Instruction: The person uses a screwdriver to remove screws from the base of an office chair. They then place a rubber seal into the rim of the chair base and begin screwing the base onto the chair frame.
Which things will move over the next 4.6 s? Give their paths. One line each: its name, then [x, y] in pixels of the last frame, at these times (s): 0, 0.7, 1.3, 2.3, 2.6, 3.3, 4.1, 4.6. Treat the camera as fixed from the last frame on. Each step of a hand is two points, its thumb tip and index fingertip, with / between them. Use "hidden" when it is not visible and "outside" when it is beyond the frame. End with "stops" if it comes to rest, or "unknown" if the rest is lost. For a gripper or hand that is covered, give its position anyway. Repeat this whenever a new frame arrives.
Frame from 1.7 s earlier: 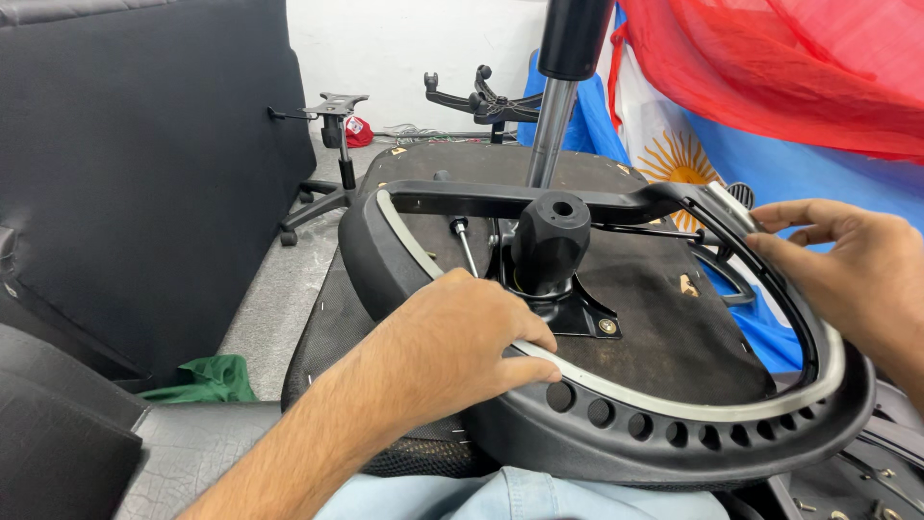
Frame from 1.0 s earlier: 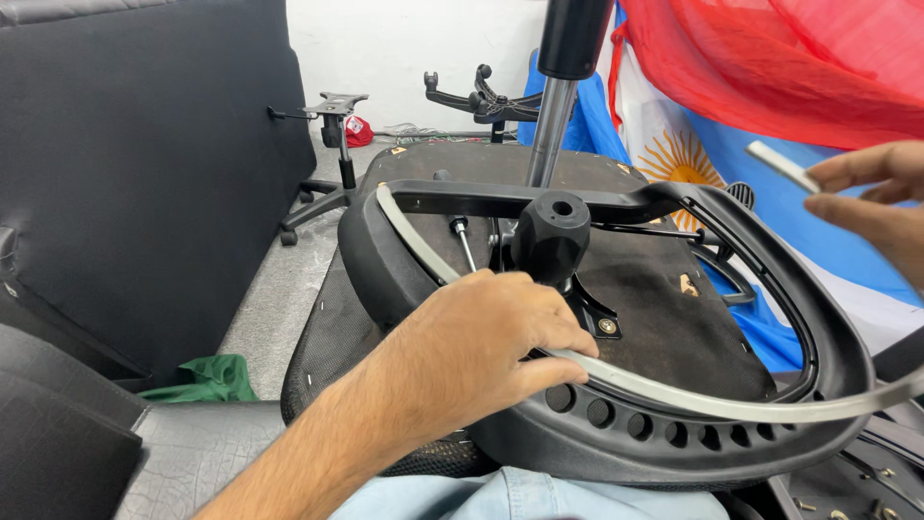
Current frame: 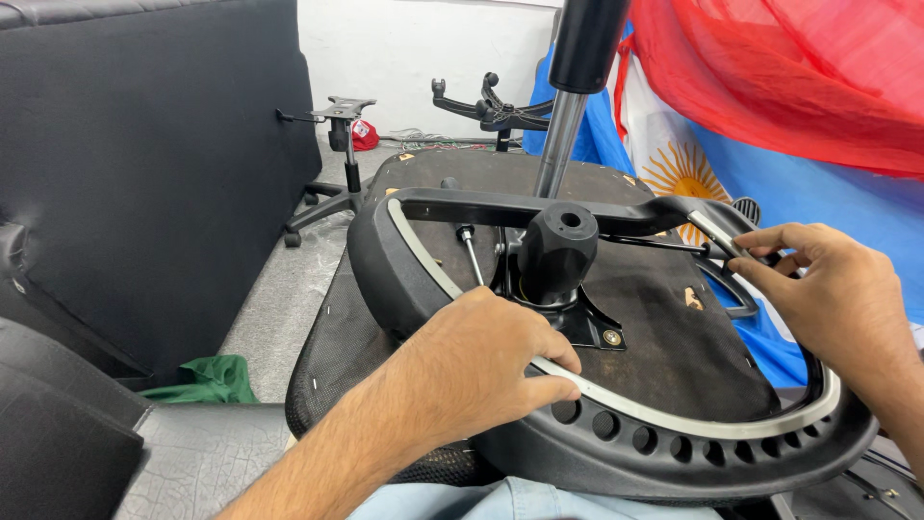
black plastic armrest frame with holes: [589, 430] [591, 445] [525, 426] [564, 467] [533, 471] [490, 436] stops
curved silver-grey seal strip: [592, 391] [605, 397] [521, 391] [554, 427] [540, 409] [511, 389] stops
left hand: [571, 394]/[567, 375] [633, 436]/[557, 383] [482, 412]/[439, 344] [558, 448]/[555, 428] [576, 444]/[552, 420] [367, 219]/[328, 170] [339, 190]/[306, 149] [335, 173]/[318, 137]
right hand: [737, 265]/[749, 240] [730, 275]/[744, 231] [683, 253]/[694, 229] [674, 264]/[689, 231] [687, 260]/[697, 238] [709, 252]/[720, 246] stops

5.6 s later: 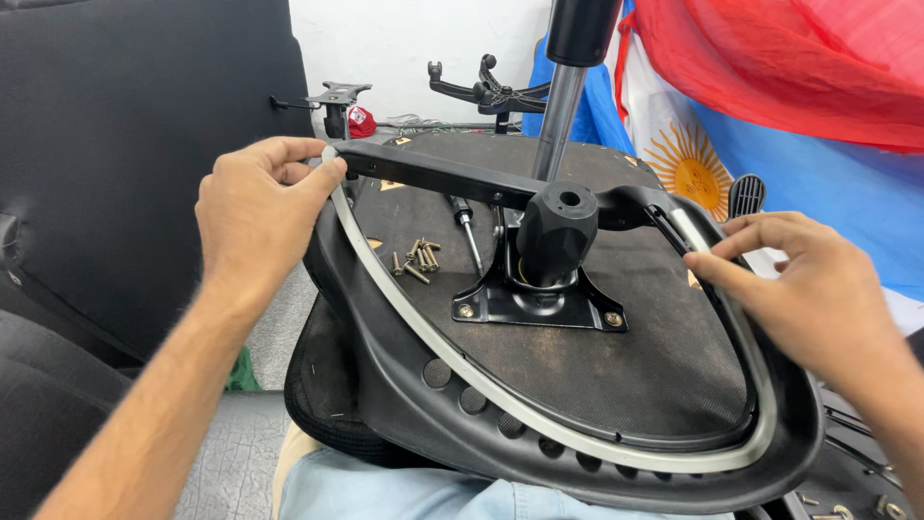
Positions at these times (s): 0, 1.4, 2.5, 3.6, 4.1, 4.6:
left hand: [335, 165]/[323, 151] [360, 206]/[328, 156] [369, 222]/[322, 156] [361, 217]/[321, 160] [357, 195]/[322, 156] [353, 195]/[317, 160]
right hand: [698, 263]/[723, 264] [687, 281]/[700, 250] [672, 261]/[683, 211] [668, 241]/[670, 213] [668, 240]/[670, 209] [667, 238]/[668, 206]

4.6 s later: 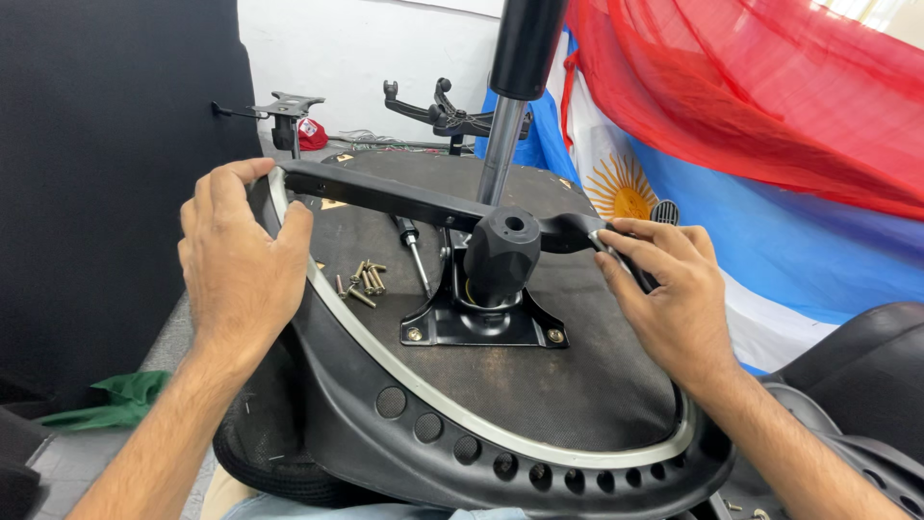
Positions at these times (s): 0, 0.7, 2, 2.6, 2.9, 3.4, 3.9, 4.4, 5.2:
black plastic armrest frame with holes: [446, 448] [488, 468] [486, 479] [486, 484] [506, 488] [488, 465] [409, 424] [410, 418] [446, 444]
curved silver-grey seal strip: [474, 425] [522, 442] [538, 451] [592, 453] [439, 389] [517, 436] [457, 409] [461, 408] [475, 421]
left hand: [300, 210]/[263, 172] [508, 443]/[482, 421] [527, 470]/[477, 440] [572, 476]/[530, 448] [615, 480]/[589, 456] [673, 344]/[636, 349] [699, 421]/[663, 420] [712, 424]/[664, 424] [267, 172]/[283, 193]
right hand: [602, 262]/[603, 233] [544, 434]/[532, 424] [600, 341]/[592, 329] [586, 355]/[610, 252] [610, 297]/[608, 231] [624, 264]/[610, 230] [624, 258]/[618, 271] [615, 247]/[624, 291] [611, 244]/[626, 288]

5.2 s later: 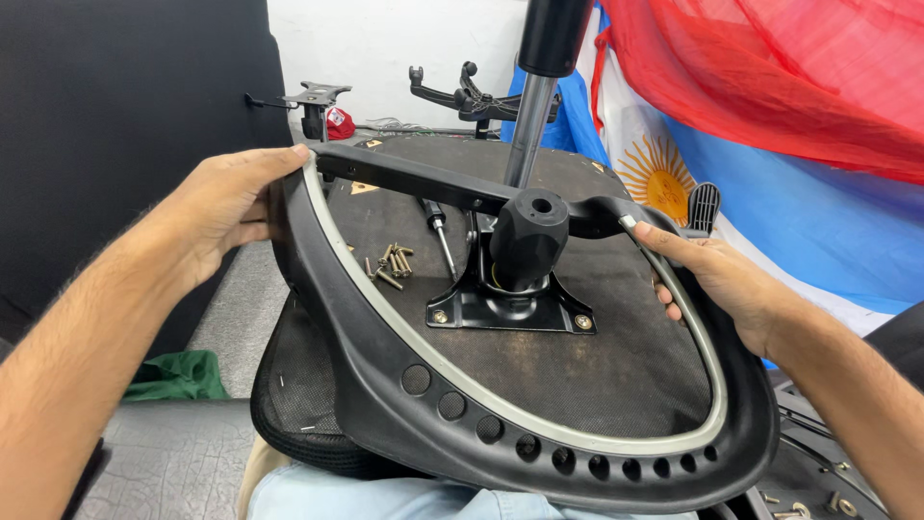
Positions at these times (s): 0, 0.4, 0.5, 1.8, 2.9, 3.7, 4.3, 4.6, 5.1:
black plastic armrest frame with holes: [469, 428] [468, 430] [469, 432] [707, 158] [786, 428] [492, 426] [470, 419] [470, 423] [468, 431]
curved silver-grey seal strip: [498, 406] [496, 409] [495, 409] outside hidden hidden hidden hidden hidden
left hand: [294, 158]/[310, 179] [300, 160]/[309, 179] [301, 165]/[309, 182] outside [717, 258]/[724, 294] [325, 251]/[327, 268] [314, 268]/[327, 282] [315, 271]/[329, 293] [317, 279]/[324, 283]
right hand: [641, 228]/[657, 274] [639, 235]/[647, 277] [640, 237]/[640, 271] [650, 275]/[727, 95] [871, 251]/[820, 235] [754, 273]/[700, 266] outside/[835, 515] outside [850, 513]/[830, 468]

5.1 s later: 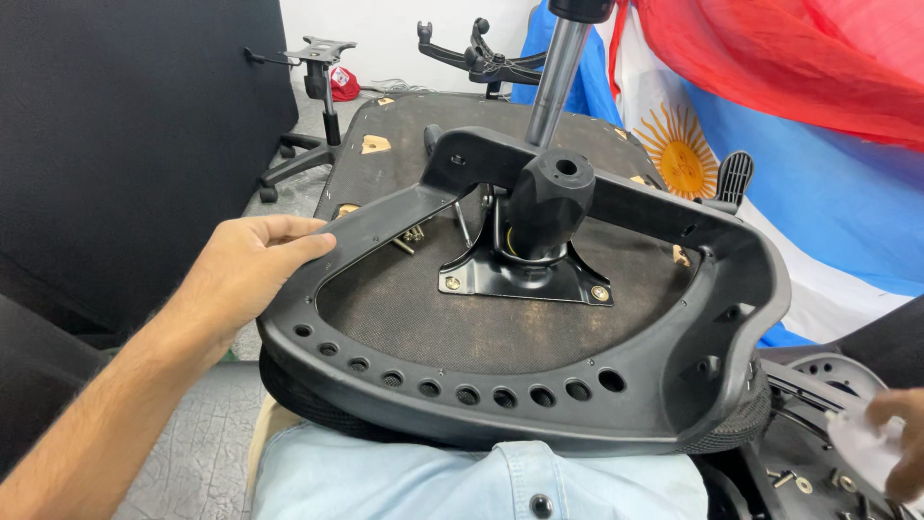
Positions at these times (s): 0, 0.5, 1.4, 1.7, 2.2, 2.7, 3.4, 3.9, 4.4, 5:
black-handled screwdriver: [456, 207] [456, 207] [456, 207] [456, 207] [456, 207] [456, 207] [458, 223] [395, 33] [658, 28] [710, 196]
round clear plastic dish of small screws: [866, 445] [866, 273] [483, 315] [489, 316] stops
left hand: [326, 242]/[332, 247] [329, 232]/[328, 225] [403, 244]/[412, 240] [424, 258]/[427, 246] [490, 332]/[494, 317] [459, 207]/[457, 209] [441, 163]/[433, 159] [394, 15]/outside [618, 129]/[624, 71] [498, 296]/[495, 288]
right hand: [855, 491]/[836, 447] [860, 346]/[807, 253] [520, 363]/[468, 258] [515, 370]/[474, 261] [538, 230]/[531, 208] [531, 261]/[525, 246] [539, 334]/[523, 315] [568, 290]/[550, 271] [583, 182]/[587, 101] [665, 231]/[660, 231]

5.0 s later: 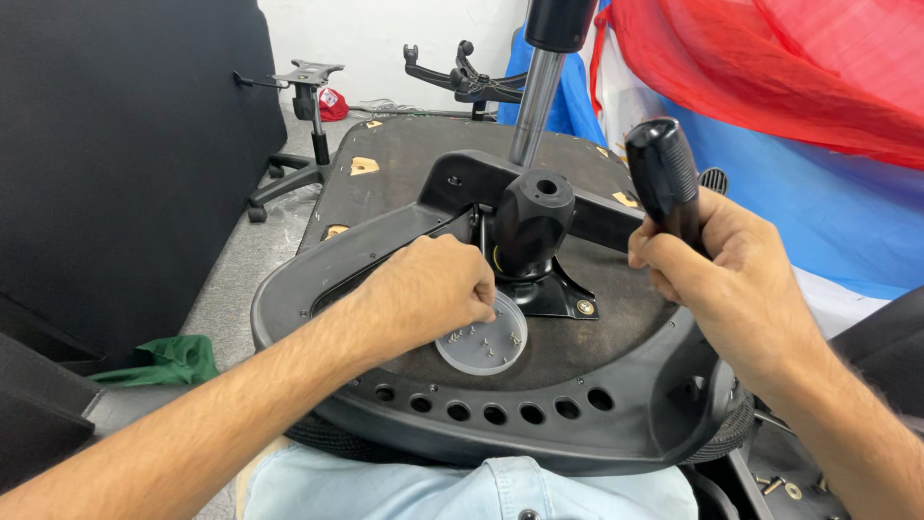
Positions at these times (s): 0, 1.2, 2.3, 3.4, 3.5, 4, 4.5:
black-handled screwdriver: [679, 217] [438, 211] [327, 265] [327, 278] [327, 278] [312, 302] [336, 307]
small metal screw: [488, 318] [393, 227] [303, 306] [299, 313] [303, 315] hidden hidden
left hand: [486, 312]/[484, 304] [385, 222]/[375, 238] [286, 290]/[296, 318] [286, 304]/[299, 316] [287, 303]/[299, 314] [274, 290]/[294, 318] [285, 289]/[300, 321]
right hand: [645, 246]/[640, 246] [397, 239]/[400, 235] [307, 306]/[312, 304] [310, 316]/[327, 319] [313, 316]/[329, 319] [317, 332]/[332, 310] [342, 342]/[330, 322]

